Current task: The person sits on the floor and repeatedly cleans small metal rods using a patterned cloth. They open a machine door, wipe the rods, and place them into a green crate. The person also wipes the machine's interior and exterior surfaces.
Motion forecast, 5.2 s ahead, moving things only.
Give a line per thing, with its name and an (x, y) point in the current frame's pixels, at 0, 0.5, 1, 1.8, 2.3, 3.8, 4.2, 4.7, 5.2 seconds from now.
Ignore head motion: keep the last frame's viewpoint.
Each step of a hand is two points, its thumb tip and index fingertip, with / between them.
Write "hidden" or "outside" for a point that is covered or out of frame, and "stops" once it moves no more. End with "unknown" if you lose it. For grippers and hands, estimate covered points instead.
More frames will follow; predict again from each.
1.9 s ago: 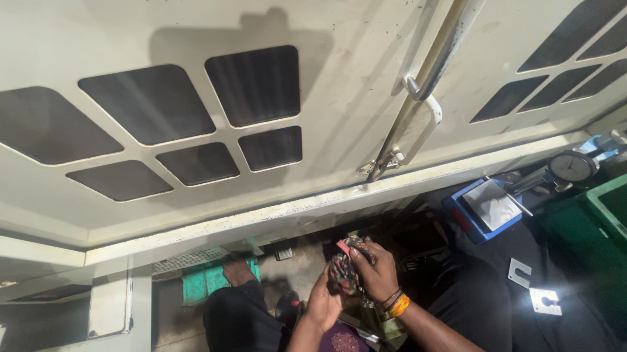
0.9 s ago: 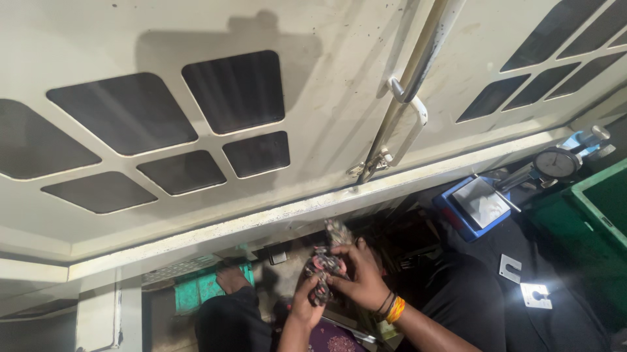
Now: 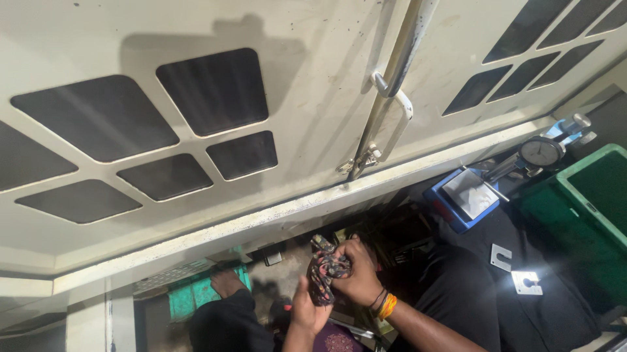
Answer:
dark floral patterned cloth: (324, 270) (318, 267) (312, 261) (287, 270) (298, 266) (319, 289) (303, 281) (333, 277) (319, 283)
left hand: (303, 275)/(321, 256) (304, 268)/(316, 258) (321, 280)/(317, 267) (281, 270)/(292, 264) (294, 277)/(308, 272) (306, 268)/(315, 260) (291, 271)/(307, 256) (310, 275)/(318, 260) (303, 276)/(324, 269)
right hand: (334, 277)/(339, 258) (328, 278)/(326, 241) (323, 303)/(322, 283) (321, 305)/(314, 265) (316, 310)/(305, 269) (326, 310)/(328, 288) (314, 307)/(312, 259) (333, 278)/(330, 260) (328, 285)/(329, 267)

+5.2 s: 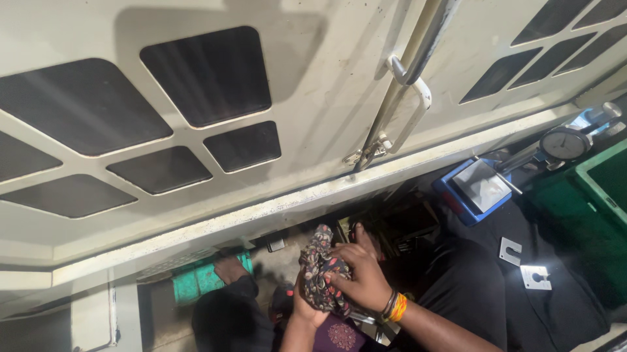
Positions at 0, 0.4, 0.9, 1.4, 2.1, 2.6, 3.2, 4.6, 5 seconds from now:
dark floral patterned cloth: (321, 274) (305, 261) (311, 264) (306, 266) (333, 290) (340, 260) (309, 263) (334, 264) (312, 277)
left hand: (305, 265)/(327, 259) (287, 259)/(302, 246) (310, 262)/(316, 255) (298, 257)/(310, 251) (328, 272)/(339, 265) (333, 275)/(353, 264) (303, 265)/(322, 252) (325, 282)/(331, 254) (287, 261)/(295, 233)
right hand: (331, 276)/(332, 258) (327, 281)/(327, 246) (325, 300)/(321, 268) (326, 286)/(321, 269) (339, 297)/(329, 257) (345, 263)/(348, 238) (320, 295)/(323, 246) (336, 276)/(334, 247) (330, 289)/(322, 268)

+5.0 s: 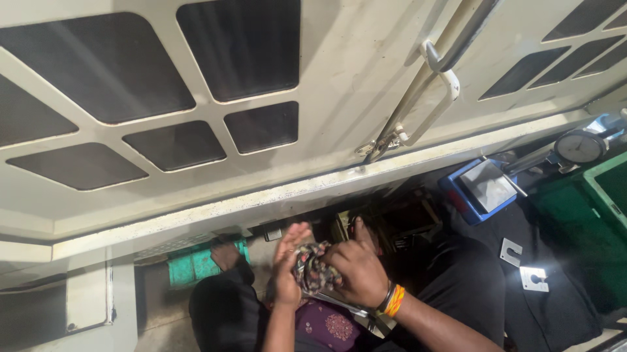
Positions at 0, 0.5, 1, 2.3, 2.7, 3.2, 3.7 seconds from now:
dark floral patterned cloth: (315, 269) (331, 271) (328, 291) (311, 260) (315, 263) (338, 303) (337, 311)
left hand: (290, 251)/(299, 224) (323, 248)/(323, 243) (326, 247)/(342, 245) (302, 251)/(312, 232) (311, 272)/(312, 234) (343, 306)/(330, 252) (337, 305)/(335, 274)
right hand: (332, 281)/(325, 260) (341, 277)/(331, 253) (339, 288)/(323, 270) (324, 289)/(315, 244) (325, 294)/(327, 238) (342, 329)/(329, 280) (353, 334)/(327, 279)

